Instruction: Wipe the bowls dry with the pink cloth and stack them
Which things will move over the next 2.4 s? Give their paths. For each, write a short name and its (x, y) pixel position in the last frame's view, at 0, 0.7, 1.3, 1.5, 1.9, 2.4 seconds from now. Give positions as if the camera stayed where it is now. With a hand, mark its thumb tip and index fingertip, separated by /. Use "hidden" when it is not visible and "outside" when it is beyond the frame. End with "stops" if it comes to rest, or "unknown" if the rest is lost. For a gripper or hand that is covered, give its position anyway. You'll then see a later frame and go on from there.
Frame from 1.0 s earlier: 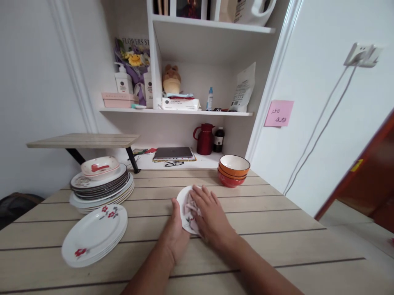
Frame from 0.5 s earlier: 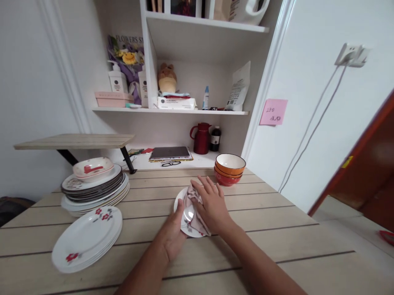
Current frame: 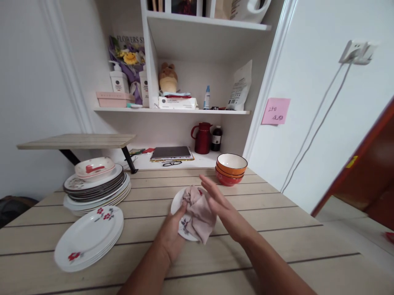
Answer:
small white plate with red flowers: (190, 213) (186, 208) (193, 204) stops
pink cloth: (199, 212) (190, 209) (194, 207) (197, 210) (193, 208) (196, 209)
left hand: (191, 201)/(195, 196) (184, 197)/(184, 196) (185, 200)/(177, 183) (197, 218)/(194, 194) (179, 211)/(186, 201) (183, 216)/(193, 196)
right hand: (208, 198)/(202, 177) (194, 200)/(182, 199) (201, 196)/(190, 194) (202, 196)/(190, 195) (202, 194)/(190, 194) (202, 192)/(190, 194)

